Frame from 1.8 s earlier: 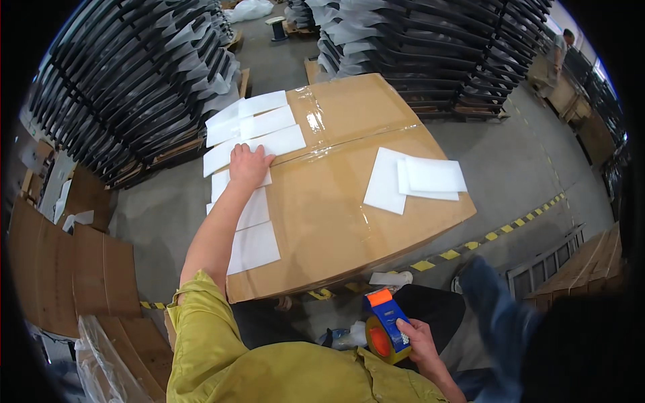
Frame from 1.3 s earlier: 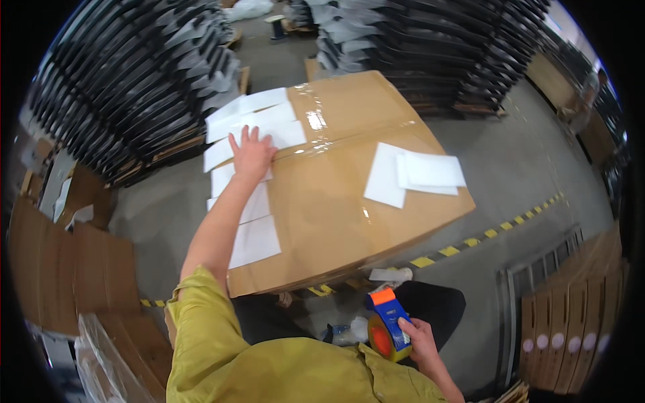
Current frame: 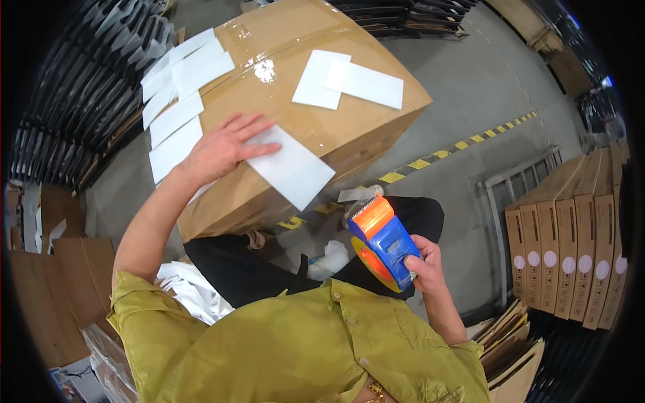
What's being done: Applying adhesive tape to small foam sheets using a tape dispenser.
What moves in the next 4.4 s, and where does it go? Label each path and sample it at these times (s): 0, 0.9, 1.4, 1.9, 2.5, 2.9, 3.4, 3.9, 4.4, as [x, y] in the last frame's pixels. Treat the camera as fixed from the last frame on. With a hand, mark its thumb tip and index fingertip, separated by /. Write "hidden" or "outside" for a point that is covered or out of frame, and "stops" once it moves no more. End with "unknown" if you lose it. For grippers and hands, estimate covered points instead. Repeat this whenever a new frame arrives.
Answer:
blue and orange tape dispenser: [382, 242] [363, 253] [356, 235] [347, 220] [349, 242] [361, 255] [368, 250] [364, 246] [361, 247]
white foam sheet: [289, 166] [278, 157] [292, 163] [288, 162] [280, 169] [267, 151] [232, 87] [216, 94] [217, 106]
left hand: [239, 152]/[276, 143] [321, 204]/[316, 212] [274, 138]/[266, 138] [257, 114]/[247, 108] [309, 191]/[311, 185] [289, 173]/[297, 171] [210, 123]/[198, 94] [212, 109]/[200, 103] [198, 111]/[190, 110]
right hand: [407, 259]/[397, 244] [385, 284]/[381, 252] [373, 258]/[374, 239] [362, 230]/[362, 223] [363, 262]/[364, 245] [378, 270]/[376, 259] [381, 244]/[377, 249] [375, 242]/[373, 246] [371, 243]/[370, 246]

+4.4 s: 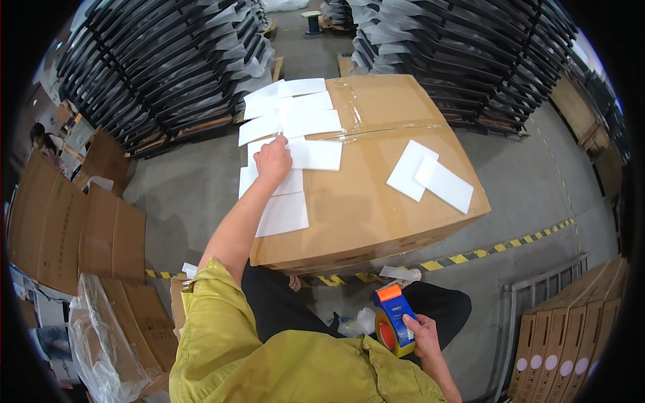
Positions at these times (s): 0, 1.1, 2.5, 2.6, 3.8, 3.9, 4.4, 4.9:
blue and orange tape dispenser: [395, 317] [397, 319] [421, 321] [415, 320] [417, 323] [415, 322] [402, 314] [396, 304]
white foam sheet: [444, 184] [444, 184] [444, 184] [444, 184] [444, 184] [444, 184] [444, 184] [362, 218]
left hand: [293, 152]/[285, 147] [395, 189]/[394, 173] [393, 270]/[392, 265] [400, 277]/[398, 280] [402, 293]/[399, 294] [398, 293]/[396, 295] [383, 270]/[379, 274] [355, 192]/[352, 189]
right hand: [405, 316]/[402, 319] [408, 318]/[404, 321] [434, 345]/[434, 322] [428, 345]/[429, 321] [435, 347]/[429, 319] [431, 347]/[426, 319] [413, 342]/[416, 318] [405, 322]/[407, 309]

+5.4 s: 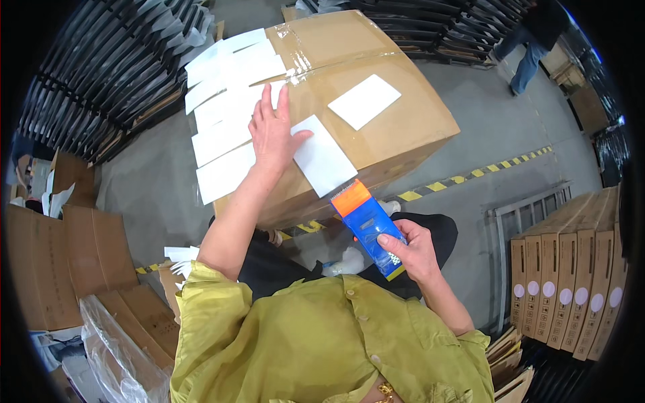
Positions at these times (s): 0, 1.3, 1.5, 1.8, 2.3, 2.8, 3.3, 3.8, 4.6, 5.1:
blue and orange tape dispenser: [369, 227] [380, 257] [374, 272] [385, 252] [381, 248] [384, 252] [425, 254] [417, 258] [392, 216] [390, 219]
white foam sheet: [322, 156] [310, 159] [406, 265] [326, 162] [264, 125] stops
white foam sheet: [364, 102] [364, 102] [364, 102] [364, 102] [364, 102] [364, 102] [368, 122] [369, 129] [366, 131] [363, 136]
left hand: [299, 123]/[289, 108] [331, 191]/[335, 188] [366, 239]/[368, 231] [276, 189]/[279, 158] [253, 147]/[243, 129] [341, 134]/[333, 116] [387, 160]/[375, 135] [401, 220]/[397, 223] [366, 98]/[363, 94] [354, 80]/[346, 68]
right hand: [380, 239]/[380, 233] [393, 279]/[395, 263] [406, 255]/[397, 251] [401, 249]/[395, 252] [394, 250]/[389, 252] [397, 252]/[391, 252] [445, 267]/[438, 257] [430, 284]/[428, 260] [404, 229]/[400, 225] [402, 228]/[397, 227]

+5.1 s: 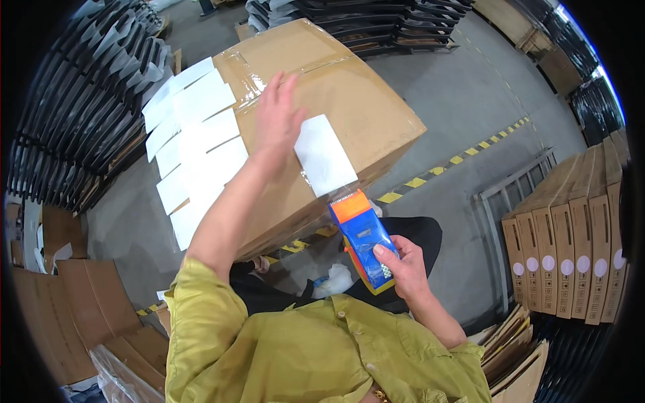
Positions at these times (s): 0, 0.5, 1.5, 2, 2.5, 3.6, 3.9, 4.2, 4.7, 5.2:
blue and orange tape dispenser: [364, 239] [369, 272] [369, 283] [362, 272] [385, 258] [425, 197] [435, 190] [447, 189] [426, 250] [413, 250]
white foam sheet: [324, 155] [324, 188] [362, 262] [240, 200] [232, 206] stops
white foam sheet: [361, 214] [361, 214] [361, 214] [361, 214] [361, 214] hidden hidden [418, 228] [303, 146] [306, 147]
left hand: [306, 96]/[295, 86] [342, 213]/[348, 215] [290, 266]/[296, 242] [235, 228]/[215, 208] [231, 225]/[210, 204] [347, 239]/[347, 229] [367, 238]/[372, 231] [382, 257]/[400, 238] [302, 186]/[292, 153] [334, 192]/[327, 163]
right hand: [377, 247]/[374, 244] [384, 285]/[383, 278] [372, 263]/[371, 265] [373, 270]/[373, 270] [406, 256]/[399, 258] [445, 199]/[433, 200] [453, 195]/[444, 192] [457, 200]/[452, 198] [452, 277]/[438, 248] [442, 280]/[429, 246]

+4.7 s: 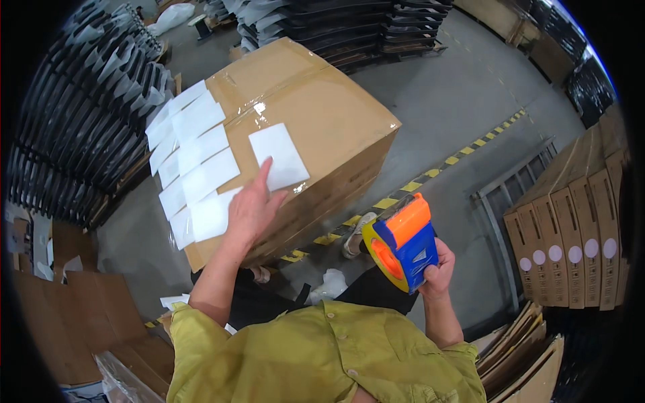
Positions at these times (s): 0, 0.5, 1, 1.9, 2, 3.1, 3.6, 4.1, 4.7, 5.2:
blue and orange tape dispenser: [403, 243] [386, 242] [365, 238] [377, 234] [372, 235] [362, 230] [362, 203] [357, 196] [362, 245] [372, 259]
white foam sheet: [279, 156] [282, 157] [257, 168] [288, 169] [289, 168] [272, 174] [285, 176] [290, 176] [297, 197] [290, 168]
left hand: [280, 192]/[269, 163] [313, 196]/[304, 169] [317, 200]/[320, 207] [301, 206]/[305, 175] [298, 202]/[305, 177] [302, 173]/[300, 179] [263, 161]/[255, 163] [269, 170]/[260, 166] [310, 204]/[325, 212] [307, 179]/[313, 181]
right hand: [431, 267]/[418, 240] [416, 269]/[405, 238] [387, 266]/[385, 231] [400, 253]/[394, 234] [395, 254]/[390, 234] [385, 248]/[383, 230] [382, 208]/[383, 198] [369, 198]/[373, 194] [378, 253]/[382, 245] [390, 282]/[391, 262]

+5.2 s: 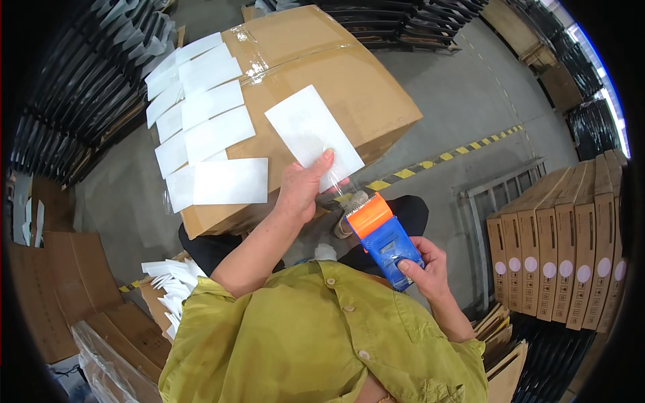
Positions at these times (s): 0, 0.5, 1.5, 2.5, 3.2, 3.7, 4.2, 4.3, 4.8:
blue and orange tape dispenser: [383, 240] [386, 247] [385, 219] [344, 228] [332, 236] [352, 246] [344, 243] [341, 243] [332, 243]
white foam sheet: [313, 137] [448, 225] [230, 36] [222, 37] stops
bunch of white foam sheets: hidden hidden hidden hidden [166, 272] [176, 267] [174, 276] [178, 281] [143, 331]
left hand: [331, 151]/[334, 153] [380, 204]/[398, 183] [230, 47]/[226, 41] [140, 280]/[136, 277] [191, 266]/[171, 276] [199, 262]/[182, 279] [196, 292]/[180, 292] [197, 301]/[180, 298] [162, 346]/[155, 345]
right hand: [400, 263]/[399, 245] [392, 223]/[389, 226] [400, 222]/[398, 227] [356, 221]/[358, 225] [337, 229]/[345, 230] [357, 243]/[367, 245] [350, 246]/[359, 245] [348, 240]/[356, 240] [340, 240]/[344, 242]

